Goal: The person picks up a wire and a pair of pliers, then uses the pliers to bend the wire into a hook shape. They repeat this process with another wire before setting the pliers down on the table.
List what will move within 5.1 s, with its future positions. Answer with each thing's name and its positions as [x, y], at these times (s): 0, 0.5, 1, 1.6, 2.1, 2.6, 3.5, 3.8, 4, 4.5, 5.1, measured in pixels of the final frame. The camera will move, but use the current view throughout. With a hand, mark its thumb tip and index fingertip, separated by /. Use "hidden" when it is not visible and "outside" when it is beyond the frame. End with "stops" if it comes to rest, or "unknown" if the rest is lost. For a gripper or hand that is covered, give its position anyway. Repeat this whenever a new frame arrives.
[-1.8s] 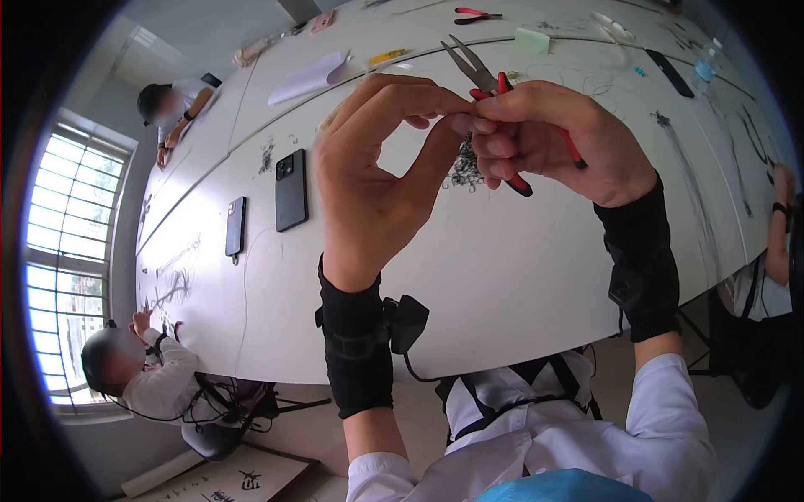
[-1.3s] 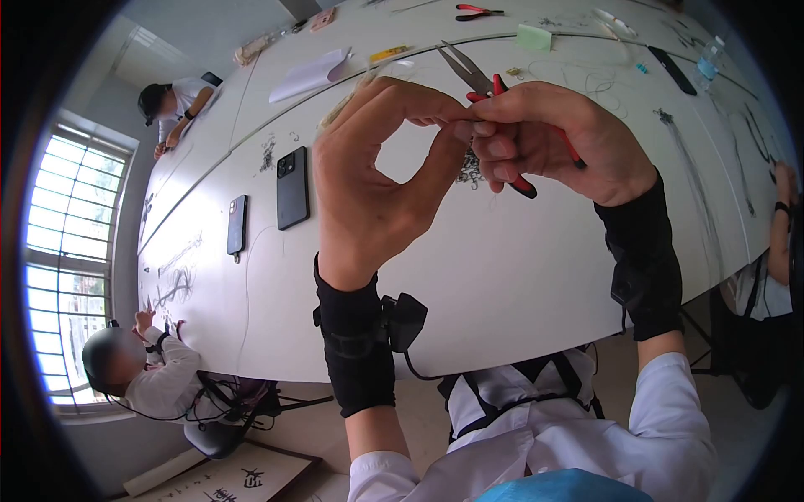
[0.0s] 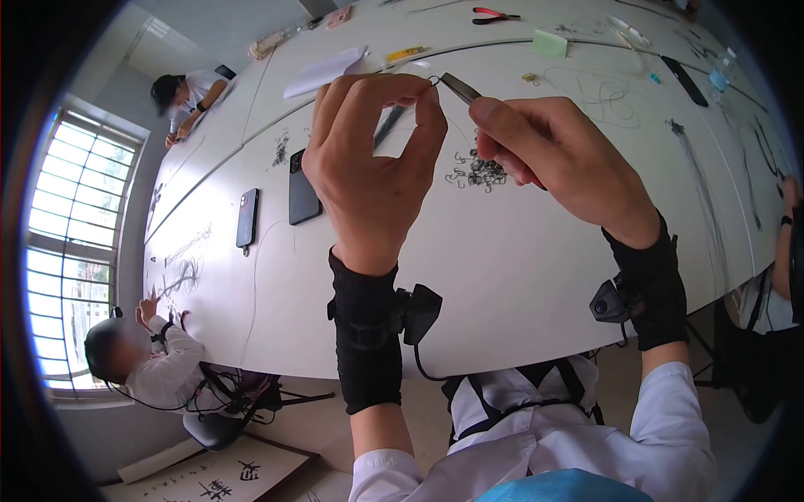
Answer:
red-handled pliers: [490, 115] [490, 117] [516, 90] [529, 74] [528, 77] [527, 76] [507, 97] [501, 110] [504, 112] [500, 106] [519, 80]
small black wire hook: [433, 80] [434, 84] [484, 117] [480, 86] [475, 87] [470, 86] [446, 80] [452, 79] [451, 80] [452, 78] [477, 87]
left hand: [426, 98]/[417, 86] [424, 101]/[416, 88] [463, 118]/[464, 108] [477, 98]/[473, 95] [466, 89]/[472, 94] [451, 97]/[465, 90] [435, 81]/[440, 83] [444, 87]/[438, 86] [442, 88]/[434, 83] [443, 90]/[439, 90] [453, 89]/[477, 89]
right hand: [474, 113]/[499, 166] [470, 119]/[505, 170] [497, 104]/[501, 133] [497, 92]/[493, 101] [489, 94]/[491, 99] [487, 95]/[487, 105] [495, 92]/[500, 137] [489, 99]/[503, 157] [490, 97]/[507, 156] [484, 98]/[520, 155] [489, 94]/[498, 122]

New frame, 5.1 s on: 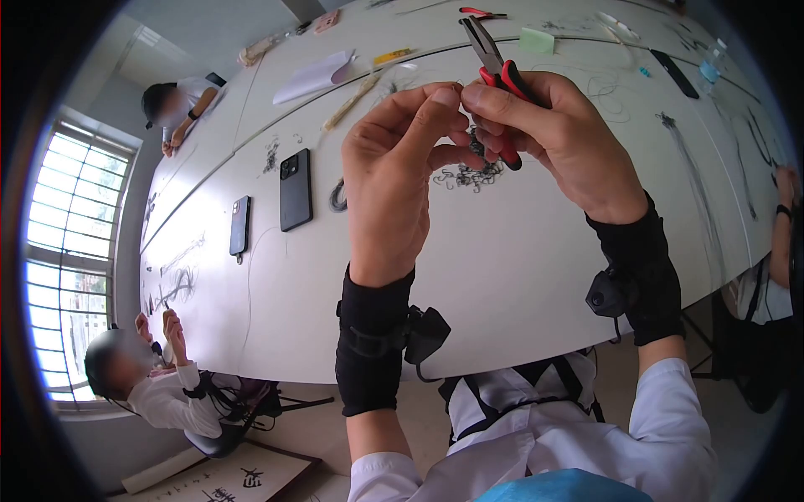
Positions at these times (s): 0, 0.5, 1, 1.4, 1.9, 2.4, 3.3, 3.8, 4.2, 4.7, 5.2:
red-handled pliers: [501, 80] [505, 81] [506, 85] [503, 86] [504, 97] [500, 100] [494, 107] [529, 73] [524, 76] [717, 82] [693, 104]
small black wire hook: [460, 89] [458, 92] [463, 103] [459, 100] [472, 103] [476, 107] [469, 119] [472, 108] [468, 107] hidden hidden
thin fishing line: hidden hidden hidden hidden hidden hidden hidden [475, 125] [471, 124] [606, 118] hidden
left hand: [435, 93]/[460, 92] [434, 99]/[460, 95] [438, 103]/[468, 109] [438, 102]/[465, 108] [458, 114]/[453, 98] [464, 127]/[456, 95] [467, 128]/[458, 106] [458, 112]/[451, 99] [453, 111]/[451, 103] [402, 100]/[389, 68] unknown
right hand: [471, 96]/[482, 124] [478, 93]/[471, 123] [483, 100]/[468, 127] [484, 100]/[471, 124] [507, 89]/[490, 137] [508, 93]/[505, 139] [505, 102]/[500, 147] [487, 96]/[474, 115] [486, 101]/[476, 119] [717, 84]/[695, 78] unknown

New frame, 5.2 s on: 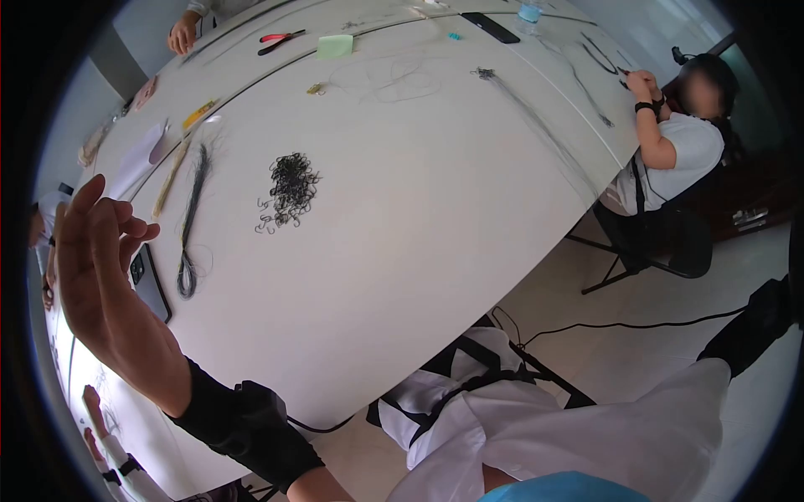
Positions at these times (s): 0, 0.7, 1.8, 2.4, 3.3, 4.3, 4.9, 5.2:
red-handled pliers: [500, 41] [501, 60] [297, 123] [456, 56] [459, 168] [248, 192] [249, 207] [256, 204]
thin fishing line: hidden hidden hidden [197, 236] [204, 293] [212, 318] [213, 321] [209, 326]

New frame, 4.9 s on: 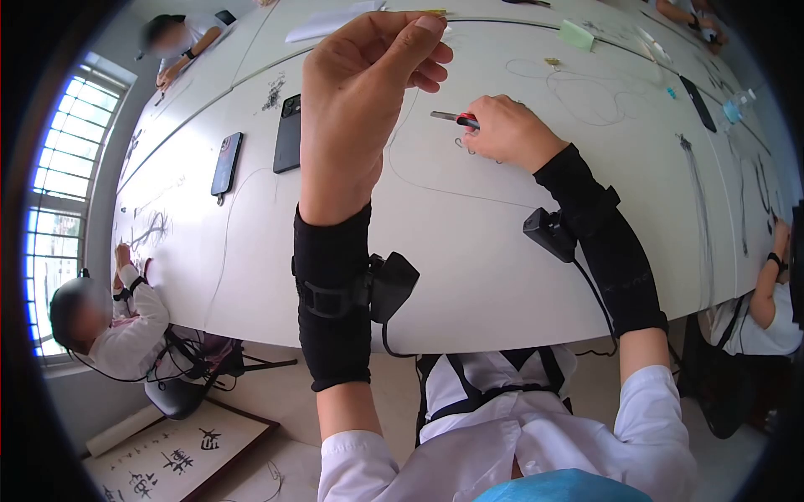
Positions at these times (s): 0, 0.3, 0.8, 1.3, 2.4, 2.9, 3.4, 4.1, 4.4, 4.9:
red-handled pliers: [465, 119] [472, 121] [508, 57] [526, 47] [534, 50] [537, 45] [510, 57] [604, 51] [493, 94] [617, 48]
small black wire hook: hidden hidden [482, 63] [493, 62] [500, 77] [499, 67] [473, 32] [321, 2] [442, 0] [389, 68]
thin fishing line: [433, 190] [425, 192] [463, 194] [485, 196] [491, 197] [491, 197] [493, 198] [481, 196] [493, 193] [462, 128]
left hand: [435, 27]/[438, 32] [439, 18]/[443, 33] [475, 51]/[473, 56] [485, 57]/[480, 65] [497, 84]/[487, 85] [498, 72]/[491, 81] [462, 47]/[476, 49] [316, 21]/[345, 19] [420, 13]/[447, 24] [381, 75]/[383, 69]
right hand: [474, 131]/[483, 125] [476, 130]/[486, 128] [491, 65]/[486, 84] [506, 61]/[498, 66] [512, 72]/[508, 68] [516, 65]/[505, 57] [479, 75]/[487, 79] [591, 23]/[574, 38] [495, 62]/[482, 89] [618, 48]/[590, 52]

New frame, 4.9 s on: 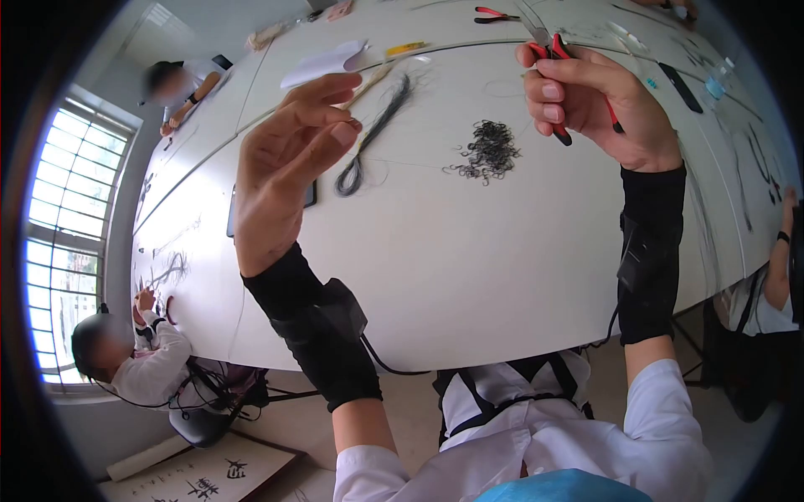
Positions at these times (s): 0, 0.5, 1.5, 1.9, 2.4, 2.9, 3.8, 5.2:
red-handled pliers: [553, 58] [549, 69] [485, 102] [480, 102] [477, 99] [487, 91] [475, 94] [478, 101]
small black wire hook: [356, 123] [438, 115] [454, 129] [454, 130] [457, 132] [446, 123] stops
thin fishing line: [421, 164] [475, 100] [455, 217] [456, 222] [460, 209] [460, 118] hidden hidden
left hand: [349, 130]/[351, 123] [434, 125]/[431, 120] [442, 139]/[441, 130] [443, 138]/[441, 131] [447, 139]/[446, 130] [437, 131]/[431, 127] [437, 126]/[433, 125] [442, 127]/[438, 127]
right hand: [551, 58]/[530, 68] [540, 84]/[517, 89] [465, 124]/[482, 144] [462, 124]/[474, 142] [462, 121]/[477, 137] [471, 110]/[482, 126] [452, 117]/[467, 133] [459, 124]/[478, 144]

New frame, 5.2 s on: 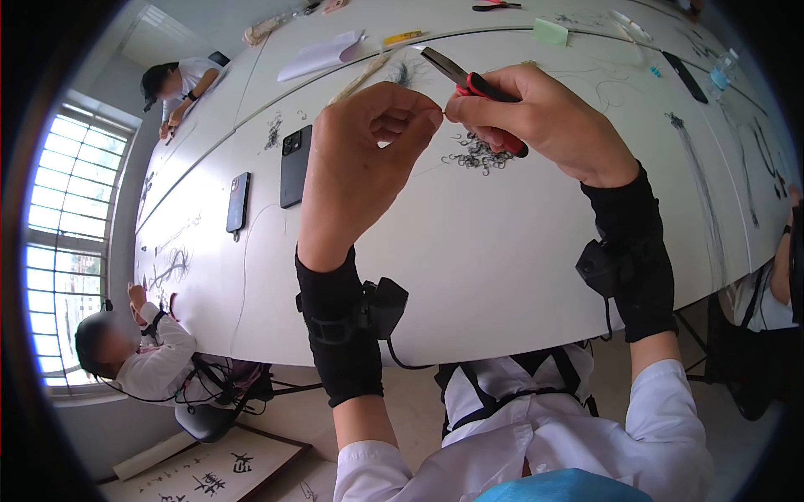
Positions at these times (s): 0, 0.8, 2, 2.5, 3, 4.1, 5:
red-handled pliers: [471, 88] [478, 81] [480, 78] [482, 76] [477, 66] [469, 62] [489, 44]
small black wire hook: [443, 113] [443, 111] [441, 109] [438, 108] [435, 107] [436, 87] [458, 91]
thin fishing line: hidden hidden [449, 107] [448, 104] [443, 101] [417, 181] [455, 81]
left hand: [434, 116]/[431, 115] [429, 115]/[427, 115] [428, 114]/[425, 114] [426, 113]/[424, 115] [424, 115]/[423, 114] [427, 94]/[425, 88] [446, 96]/[441, 85]
right hand: [452, 112]/[473, 132] [455, 102]/[471, 122] [461, 106]/[471, 120] [460, 101]/[469, 113] [454, 97]/[463, 105] [446, 85]/[445, 101] [456, 63]/[466, 69]

